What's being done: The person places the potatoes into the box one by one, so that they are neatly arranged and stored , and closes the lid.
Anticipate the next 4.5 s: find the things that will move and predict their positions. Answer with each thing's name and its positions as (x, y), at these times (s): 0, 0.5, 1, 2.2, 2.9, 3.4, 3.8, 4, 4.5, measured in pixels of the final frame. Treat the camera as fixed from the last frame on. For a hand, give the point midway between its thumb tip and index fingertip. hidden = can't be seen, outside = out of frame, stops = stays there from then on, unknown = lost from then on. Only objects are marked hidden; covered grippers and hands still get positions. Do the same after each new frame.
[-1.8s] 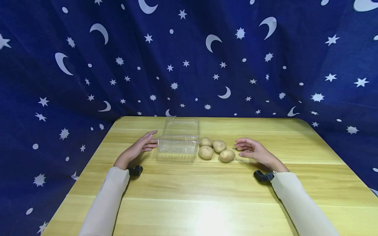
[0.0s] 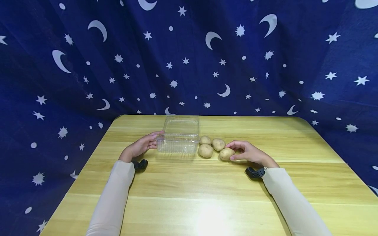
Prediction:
oval yellow potato: (227, 155) (227, 154) (229, 152) (224, 145) (218, 144) (213, 144) (210, 143) (209, 142) (205, 142)
left hand: (163, 135) (162, 138) (164, 142) stops
right hand: (233, 155) (233, 154) (235, 151) (231, 144) (225, 144) (220, 142) (216, 142) (215, 142) (210, 141)

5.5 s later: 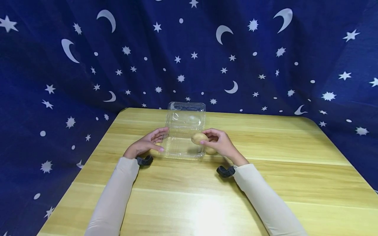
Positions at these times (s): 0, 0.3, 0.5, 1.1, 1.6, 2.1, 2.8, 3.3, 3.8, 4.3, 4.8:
oval yellow potato: (200, 138) (197, 138) (197, 138) (191, 140) (186, 140) (180, 142) (175, 147) stops
right hand: (205, 139) (203, 139) (202, 139) (196, 141) (191, 141) (185, 143) (180, 148) stops

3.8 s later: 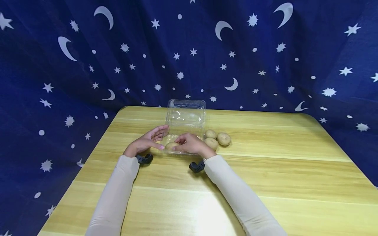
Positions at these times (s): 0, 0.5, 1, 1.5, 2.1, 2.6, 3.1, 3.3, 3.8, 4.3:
right hand: (177, 147) (177, 147) (177, 146) (176, 147) (176, 146) (181, 145) (190, 144) (194, 144) (198, 142) (207, 137)

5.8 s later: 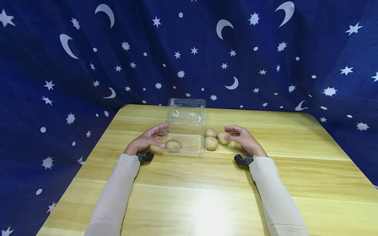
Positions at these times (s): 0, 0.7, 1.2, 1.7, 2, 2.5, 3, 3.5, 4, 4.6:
round yellow potato: (224, 138) (225, 138) (225, 138) (226, 137) (226, 135) (224, 133) (221, 131) (216, 132) (210, 132) (206, 133)
right hand: (229, 133) (229, 137) (231, 137) (231, 136) (231, 135) (230, 132) (226, 130) (221, 131) (215, 132) (211, 133)

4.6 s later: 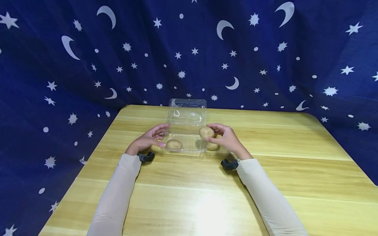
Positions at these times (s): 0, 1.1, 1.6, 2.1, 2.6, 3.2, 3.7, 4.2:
round yellow potato: (207, 133) (194, 133) (191, 131) (186, 129) (182, 131) (179, 133) (178, 134) (176, 134)
right hand: (211, 133) (198, 133) (196, 130) (191, 129) (186, 130) (183, 131) stops

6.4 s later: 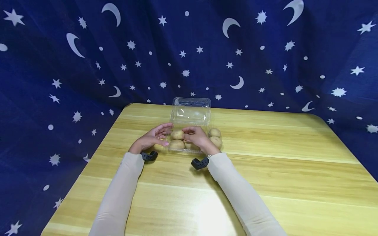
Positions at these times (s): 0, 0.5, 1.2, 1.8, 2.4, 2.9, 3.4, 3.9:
right hand: (186, 134) (186, 134) (195, 138) (205, 140) (212, 140) (221, 135) (225, 136) (223, 141)

